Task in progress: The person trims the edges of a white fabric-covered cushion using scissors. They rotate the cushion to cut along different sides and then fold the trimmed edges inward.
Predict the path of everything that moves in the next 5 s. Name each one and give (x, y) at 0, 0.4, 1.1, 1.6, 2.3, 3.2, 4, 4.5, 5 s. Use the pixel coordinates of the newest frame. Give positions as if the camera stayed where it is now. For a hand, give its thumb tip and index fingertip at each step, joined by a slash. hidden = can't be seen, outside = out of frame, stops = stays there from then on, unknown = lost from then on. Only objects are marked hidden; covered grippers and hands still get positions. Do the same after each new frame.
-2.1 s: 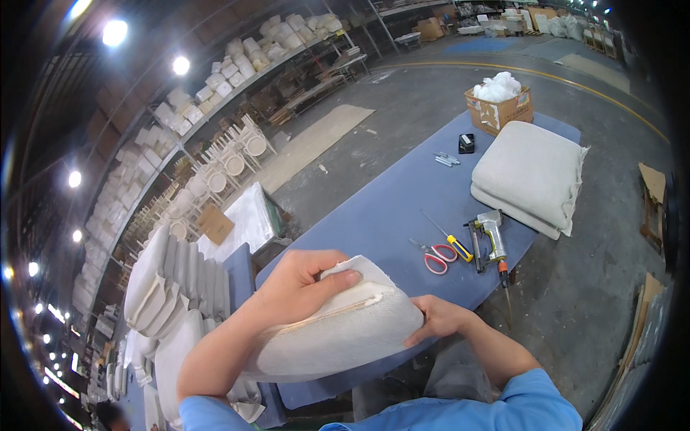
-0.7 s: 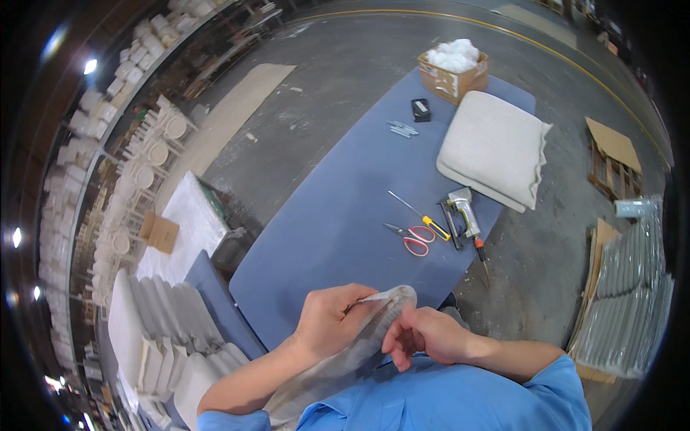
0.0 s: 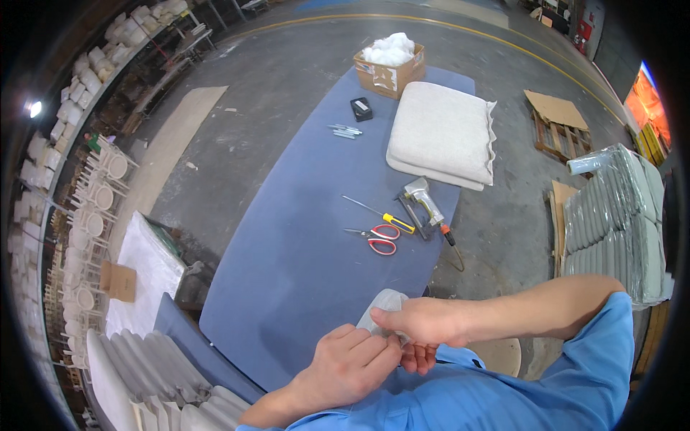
white fabric-covered cushion: (375, 323) (357, 353) (355, 348) (350, 343) (350, 336) (340, 328) (338, 335) stops
left hand: (389, 352)/(393, 344) (399, 271)/(419, 303) (402, 281)/(416, 312) (406, 283)/(406, 319) (390, 285)/(397, 308) (362, 295)/(369, 295) (363, 296)/(372, 296) (371, 296)/(377, 297) (375, 296)/(379, 297)
right hand: (371, 304)/(397, 360) (365, 320)/(389, 367) (353, 325)/(389, 371) (349, 347)/(351, 359) (355, 338)/(363, 355) (341, 335)/(354, 352) (356, 331)/(362, 341) (362, 327)/(369, 342) (363, 327)/(367, 343)

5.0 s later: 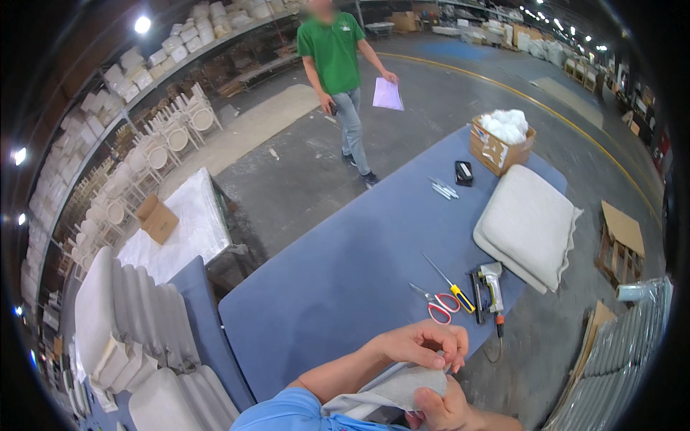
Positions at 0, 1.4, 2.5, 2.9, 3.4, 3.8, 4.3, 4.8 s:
white fabric-covered cushion: (390, 390) (399, 393) (393, 391) (395, 390) (398, 404) (409, 407) (387, 410) (401, 411)
left hand: (439, 366)/(440, 367) (431, 378)/(443, 370) (423, 367)/(428, 361) (421, 370)/(427, 368) (430, 387)/(438, 385) (431, 387)/(441, 384) (437, 381)/(450, 373) (442, 382)/(456, 367)
right hand: (416, 391)/(409, 406) (401, 416)/(383, 403) (385, 417)/(380, 399) (384, 415)/(377, 401) outside/(381, 412) outside/(383, 415) (420, 405)/(411, 425) (435, 405)/(419, 417)

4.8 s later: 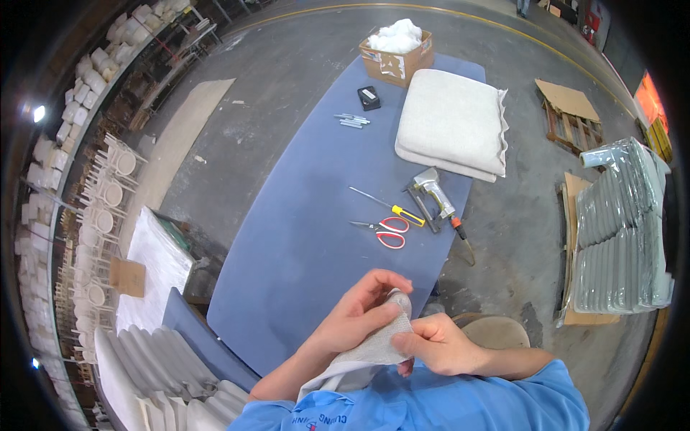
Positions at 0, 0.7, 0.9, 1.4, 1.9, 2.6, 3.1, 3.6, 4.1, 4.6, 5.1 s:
white fabric-covered cushion: (364, 353) (377, 355) (381, 355) (367, 352) (358, 350) (351, 353) (356, 358) (357, 358) (342, 357) (329, 394) (358, 331)
left hand: (393, 312)/(405, 292) (386, 311)/(393, 299) (383, 307)/(390, 302) (373, 310)/(376, 299) (357, 311)/(366, 300) (360, 328)/(354, 300) (353, 319)/(345, 317) (369, 328)/(357, 327) (358, 317)/(343, 313) (394, 319)/(394, 311) (355, 275)/(362, 275)
right hand: (396, 338)/(388, 354) (418, 294)/(407, 292) (415, 299)/(406, 299) (403, 299)/(395, 297) (390, 301)/(387, 293) (384, 302)/(384, 293) (387, 303)/(387, 295) (391, 329)/(395, 339) (373, 326)/(376, 353) (377, 243)/(361, 305) (376, 252)/(395, 276)

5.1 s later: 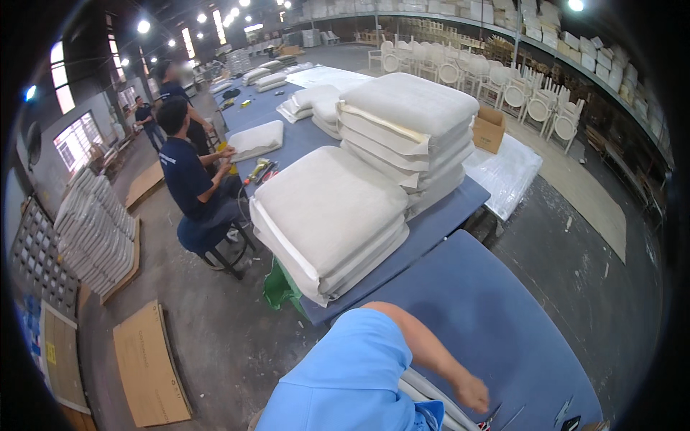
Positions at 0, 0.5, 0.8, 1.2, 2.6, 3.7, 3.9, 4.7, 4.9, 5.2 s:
white fabric-covered cushion: (437, 402) (440, 389) (432, 365) (407, 357) (407, 340) (396, 330) (395, 332) (396, 350) (397, 350) (399, 339)
left hand: (483, 414)/(474, 413) (500, 419)/(496, 414) (501, 412)/(501, 406) (452, 384)/(450, 387) (331, 291)/(343, 316) (328, 285)/(341, 312) (321, 288)/(337, 305) (319, 291)/(351, 306) (314, 291)/(347, 309) (313, 288)/(339, 299)
right hand: outside (514, 420)/(490, 423) (515, 402)/(492, 405) (518, 384)/(494, 388) (513, 394)/(490, 398) (512, 385)/(489, 391) (516, 386)/(493, 388) (509, 399)/(480, 403) (512, 401)/(479, 402) (512, 396)/(482, 392)

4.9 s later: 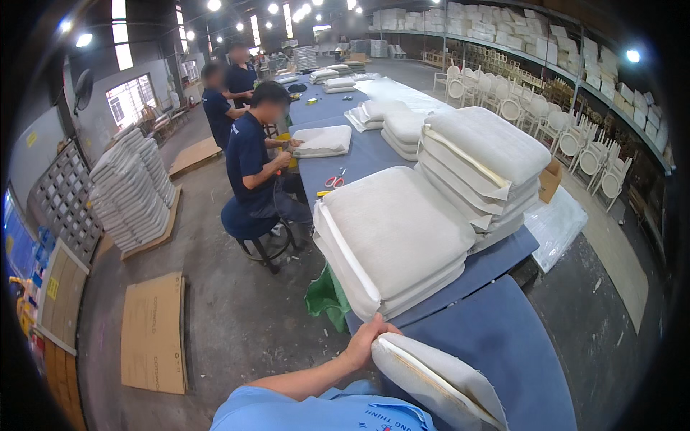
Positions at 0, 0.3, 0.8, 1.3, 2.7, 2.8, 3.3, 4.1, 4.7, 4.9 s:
white fabric-covered cushion: (440, 384) (443, 374) (441, 377) (435, 392) (424, 378) (427, 376) (425, 376) (424, 382) (424, 389) (424, 389)
left hand: (376, 314)/(401, 336) (371, 309)/(392, 324) (391, 315)/(402, 337) outside/(509, 424) (280, 231)/(260, 216) (212, 230)/(191, 222) (192, 229)/(168, 220) (342, 316)/(343, 306) (386, 330)/(400, 339) (380, 326)/(397, 339)

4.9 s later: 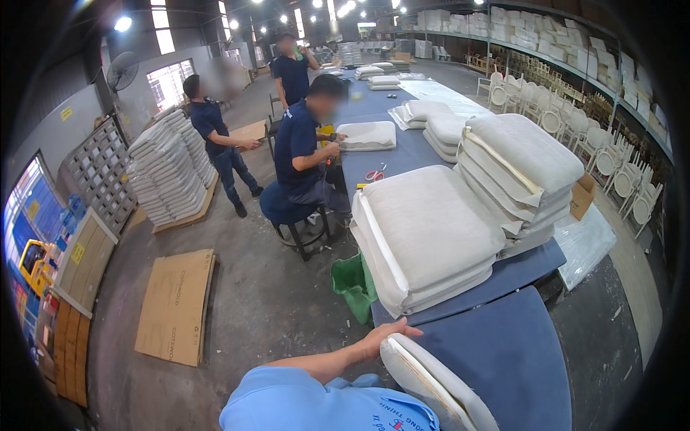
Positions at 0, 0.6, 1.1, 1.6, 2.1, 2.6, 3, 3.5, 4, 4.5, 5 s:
white fabric-covered cushion: (437, 386) (443, 388) (444, 388) (433, 398) outside outside outside outside outside outside outside
left hand: (404, 317)/(419, 334) (404, 315)/(420, 335) (407, 314)/(420, 335) outside/(532, 410) outside outside outside outside outside outside outside

